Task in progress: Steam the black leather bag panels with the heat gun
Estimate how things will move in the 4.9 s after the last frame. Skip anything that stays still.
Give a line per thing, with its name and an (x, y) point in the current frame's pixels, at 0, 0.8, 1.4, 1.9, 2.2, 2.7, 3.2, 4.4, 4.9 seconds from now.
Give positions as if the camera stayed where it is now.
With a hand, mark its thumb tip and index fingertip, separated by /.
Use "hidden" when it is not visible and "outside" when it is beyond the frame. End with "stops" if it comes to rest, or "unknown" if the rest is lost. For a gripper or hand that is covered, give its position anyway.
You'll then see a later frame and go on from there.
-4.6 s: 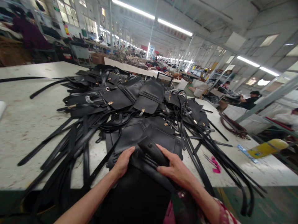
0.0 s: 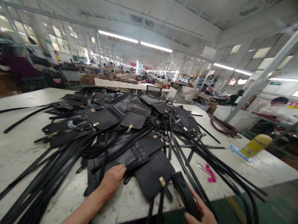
black heat gun with hose: (185, 193) (173, 188) (169, 181) (164, 176) (172, 179) (166, 186) (146, 163) (163, 175) (165, 160)
black leather bag panel: (121, 159) (126, 165) (127, 163) (126, 161) (125, 167) (126, 169) (122, 175) (134, 195) (134, 191)
left hand: (121, 172)/(127, 169) (136, 183)/(147, 175) (147, 171)/(153, 166) (147, 171)/(153, 165) (147, 176)/(152, 175) (144, 189)/(150, 182) (143, 194)/(149, 185) outside outside/(154, 221)
right hand: (187, 210)/(189, 188) (173, 197)/(167, 172) (168, 192)/(165, 168) (163, 185)/(162, 162) (171, 187)/(169, 164) (169, 202)/(162, 175) (146, 171)/(146, 152) (166, 185)/(158, 162) (162, 166)/(162, 147)

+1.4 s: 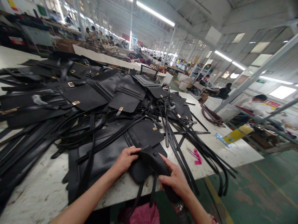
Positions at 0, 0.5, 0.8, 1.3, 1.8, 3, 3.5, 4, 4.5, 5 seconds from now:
black heat gun with hose: (161, 168) (156, 163) (165, 166) (157, 173) (136, 150) (155, 163) (158, 147) (169, 211) (153, 163) (157, 146)
black leather bag panel: (114, 149) (113, 148) (111, 154) (112, 156) (110, 161) (123, 181) (123, 177) (128, 183) (124, 181) (125, 179)
left hand: (137, 157)/(144, 152) (137, 158)/(144, 151) (137, 162)/(142, 161) (133, 175)/(139, 168) (131, 180)/(138, 171) (132, 211)/(143, 209) (137, 215)/(142, 205) (141, 144)/(142, 135) (137, 143)/(141, 139) (139, 142)/(142, 138)
right hand: (159, 179)/(157, 154) (155, 172)/(154, 149) (163, 175)/(162, 151) (160, 189)/(153, 162) (137, 159)/(137, 138) (157, 172)/(150, 149) (155, 153)/(155, 133) outside/(164, 198) (154, 175)/(151, 153) (155, 152)/(153, 136)

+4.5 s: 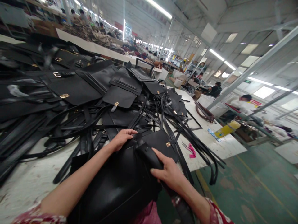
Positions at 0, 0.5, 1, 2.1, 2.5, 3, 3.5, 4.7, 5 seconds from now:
black heat gun with hose: (152, 159) (156, 142) (153, 140) (151, 140) (158, 148) (171, 141) (196, 166) (156, 166) (146, 200)
black leather bag panel: (122, 177) (123, 175) (123, 175) (124, 178) (125, 176) (120, 168) (105, 155) (112, 157) (112, 156)
left hand: (135, 139)/(139, 135) (137, 139)/(140, 134) (136, 139)/(138, 135) (135, 138)/(138, 136) (138, 138)/(139, 135) (137, 131)/(139, 129) (144, 158)/(148, 158) (119, 195)/(122, 183) (119, 193)/(122, 181)
right hand: (153, 171)/(150, 149) (155, 148)/(152, 132) (150, 147)/(149, 132) (147, 142)/(148, 128) (156, 155)/(157, 136) (167, 147)/(170, 128) (195, 175)/(196, 152) (158, 182)/(154, 153) (156, 222)/(141, 187)

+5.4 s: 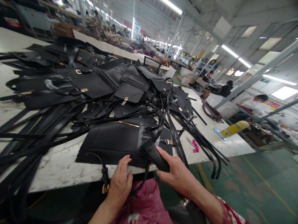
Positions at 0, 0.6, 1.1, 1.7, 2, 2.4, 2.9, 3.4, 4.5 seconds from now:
black heat gun with hose: (158, 159) (153, 129) (156, 139) (100, 180) (107, 166) (105, 184) (134, 167) (147, 166) (118, 158)
black leather bag panel: (122, 142) (123, 143) (119, 147) (122, 150) (124, 152) (124, 157) (118, 185) (125, 183) (119, 191)
left hand: (129, 171)/(132, 161) (133, 174)/(137, 159) (81, 158)/(74, 147) (80, 172)/(86, 169) (81, 173)/(88, 164) (89, 194)/(95, 189) (89, 178)/(96, 176) (98, 178)/(95, 161) (99, 193)/(97, 172)
right hand: (161, 173)/(154, 148) (148, 129)/(146, 124) (154, 145)/(155, 128) (106, 198)/(95, 169) (110, 184)/(105, 153) (111, 204)/(100, 173) (136, 187)/(132, 156) (149, 187)/(146, 156) (117, 174)/(115, 145)

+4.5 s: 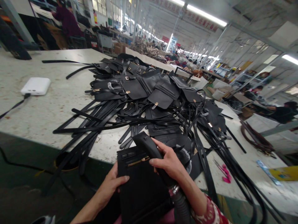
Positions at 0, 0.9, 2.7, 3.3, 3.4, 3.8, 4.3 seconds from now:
black heat gun with hose: (151, 151) (193, 160) (199, 196) (208, 195) (205, 191) (188, 169) (164, 147)
black leather bag panel: (144, 180) (153, 175) (150, 164) (146, 140) (145, 140) stops
left hand: (131, 175)/(129, 158) (140, 144)/(140, 139) (159, 136)/(156, 134) (158, 155)/(166, 153) (153, 159)/(162, 154) (146, 160)/(157, 156) (145, 162)/(157, 158)
right hand: (150, 163)/(149, 139) (190, 169)/(189, 147) (200, 215)/(195, 178) outside/(207, 182) (209, 219)/(204, 180) (189, 183)/(187, 156) (163, 153)/(162, 135)

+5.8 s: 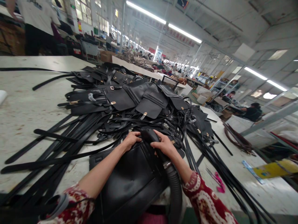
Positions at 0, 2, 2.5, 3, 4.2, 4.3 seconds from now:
black heat gun with hose: (153, 139) (153, 149) (157, 151) hidden (105, 166) (105, 180)
black leather bag panel: (130, 174) (132, 177) (133, 176) (129, 180) (126, 194) (125, 197)
left hand: (143, 140)/(146, 135) (142, 137)/(144, 136) (142, 138)/(145, 135) (139, 142)/(142, 137) (85, 210)/(96, 202) (84, 211)/(95, 204)
right hand: (152, 145)/(153, 130) (153, 156)/(152, 137) (156, 159)/(157, 139) unknown

